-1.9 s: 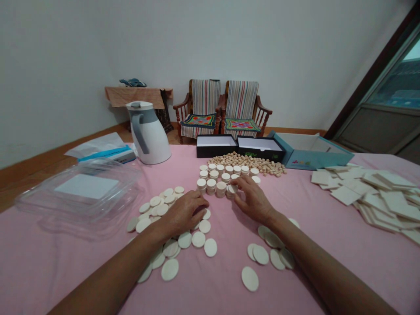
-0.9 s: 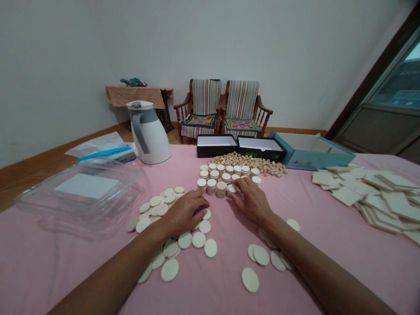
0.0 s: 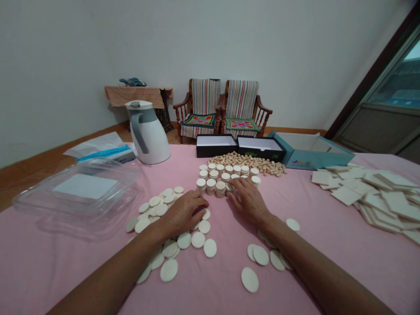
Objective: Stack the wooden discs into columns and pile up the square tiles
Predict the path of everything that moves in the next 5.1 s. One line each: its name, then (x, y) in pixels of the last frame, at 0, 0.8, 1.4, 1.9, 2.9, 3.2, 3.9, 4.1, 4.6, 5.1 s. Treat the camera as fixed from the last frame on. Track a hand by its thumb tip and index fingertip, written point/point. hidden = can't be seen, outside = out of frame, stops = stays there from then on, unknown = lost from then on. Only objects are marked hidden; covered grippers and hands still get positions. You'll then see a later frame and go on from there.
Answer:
left hand: (205, 210)/(209, 209) (205, 210)/(209, 209) (204, 210)/(209, 209) (205, 210)/(209, 209) (227, 208)/(227, 214) (225, 209)/(228, 209) (225, 208)/(229, 206) stops
right hand: (232, 193)/(228, 187) (235, 195)/(230, 187) (232, 195)/(226, 188) (231, 195)/(227, 187) (242, 200)/(233, 193) (242, 202)/(233, 194) (240, 202)/(232, 194) (241, 202)/(232, 195) (244, 202)/(236, 201) (243, 204)/(236, 202)

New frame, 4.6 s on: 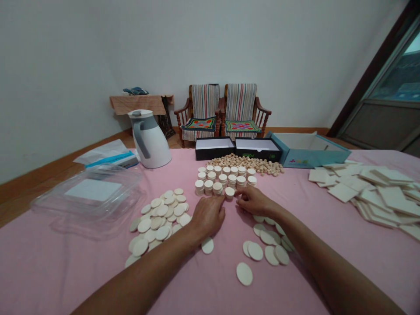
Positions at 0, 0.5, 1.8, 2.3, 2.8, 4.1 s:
left hand: (222, 208)/(226, 204) (222, 208)/(226, 203) (221, 210)/(224, 211) (222, 209)/(228, 198) (222, 209)/(227, 200) (221, 209)/(222, 212)
right hand: (241, 202)/(234, 201) (240, 203)/(233, 201) (242, 199)/(238, 199) (238, 201)/(234, 195) (238, 202)/(235, 198) (264, 259)/(247, 244)

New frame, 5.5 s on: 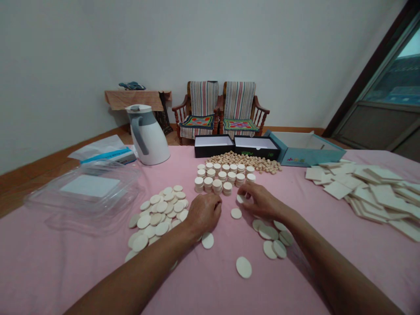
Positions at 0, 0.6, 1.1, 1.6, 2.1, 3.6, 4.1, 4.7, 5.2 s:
round wooden disc: (240, 199) (228, 184) (227, 185) (227, 185) hidden hidden hidden hidden hidden
round wooden disc: (236, 214) (236, 214) (236, 214) (233, 183) (230, 178) (228, 183) stops
round wooden disc: hidden hidden hidden hidden hidden (256, 212) (256, 212) (234, 209) (239, 195)
right hand: (245, 202)/(240, 198) (231, 187)/(228, 183) (242, 220)/(232, 211) (235, 188)/(232, 184) (228, 181)/(233, 177) (245, 188)/(248, 191) (273, 214)/(273, 205) (237, 204)/(235, 200) (241, 200)/(237, 194)

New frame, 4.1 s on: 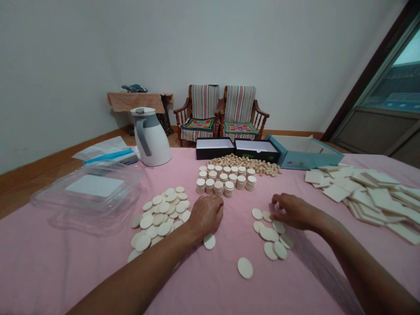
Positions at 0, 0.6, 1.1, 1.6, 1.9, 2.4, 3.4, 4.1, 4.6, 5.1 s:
round wooden disc: (257, 214) (235, 210) (240, 196) (239, 194) (239, 194) hidden hidden hidden hidden hidden
round wooden disc: hidden hidden hidden (256, 218) (265, 216) (239, 193) (238, 192) hidden hidden hidden
round wooden disc: hidden hidden hidden hidden (255, 218) (257, 216) (260, 213) (237, 192) stops
right hand: (273, 215)/(273, 207) (239, 205)/(236, 201) (242, 201)/(238, 195) (248, 197)/(242, 194) (267, 223)/(257, 214) (244, 198)/(243, 193) (262, 217)/(255, 211) (238, 196)/(237, 191) (240, 196)/(238, 190) (245, 201)/(243, 198)

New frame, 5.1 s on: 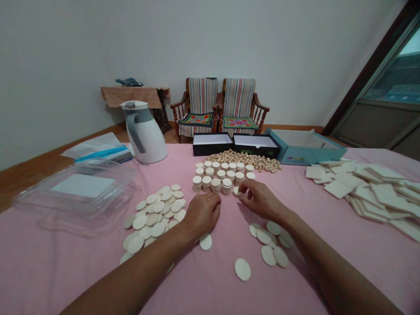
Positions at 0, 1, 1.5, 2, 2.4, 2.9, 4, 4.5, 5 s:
round wooden disc: (255, 229) (242, 211) (240, 188) stops
round wooden disc: hidden hidden hidden (268, 255) (268, 255) (268, 255) (242, 215) stops
round wooden disc: hidden hidden hidden (268, 237) (268, 237) (268, 237) (242, 201) stops
round wooden disc: hidden hidden hidden (281, 255) (281, 255) (281, 255) (250, 211) stops
round wooden disc: hidden hidden hidden hidden hidden (275, 228) (252, 201) stops
left hand: (218, 206)/(220, 208) (218, 206)/(220, 207) (218, 206)/(220, 207) (218, 206)/(220, 207) (218, 206)/(221, 206) (233, 241)/(236, 231) (234, 211)/(235, 201) (179, 188)/(175, 188) (180, 187)/(180, 183)
right hand: (243, 199)/(241, 196) (250, 213)/(237, 210) (240, 192)/(243, 191) (244, 187)/(248, 192) (245, 187)/(249, 197) (263, 213)/(263, 210) (258, 209)/(255, 204) (260, 209)/(258, 207) (259, 209)/(257, 207)

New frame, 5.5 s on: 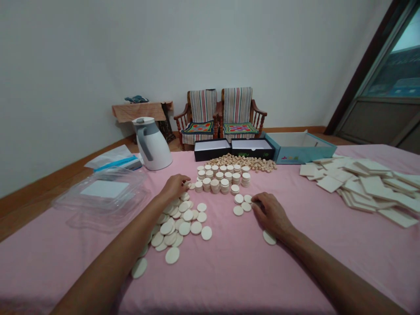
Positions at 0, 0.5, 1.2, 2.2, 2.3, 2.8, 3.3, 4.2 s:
left hand: (188, 186)/(191, 180) (190, 190)/(191, 183) (186, 191)/(186, 185) (195, 188)/(199, 182) (196, 188)/(199, 182) (196, 184)/(197, 178) (202, 184)/(198, 179) (190, 188)/(187, 185)

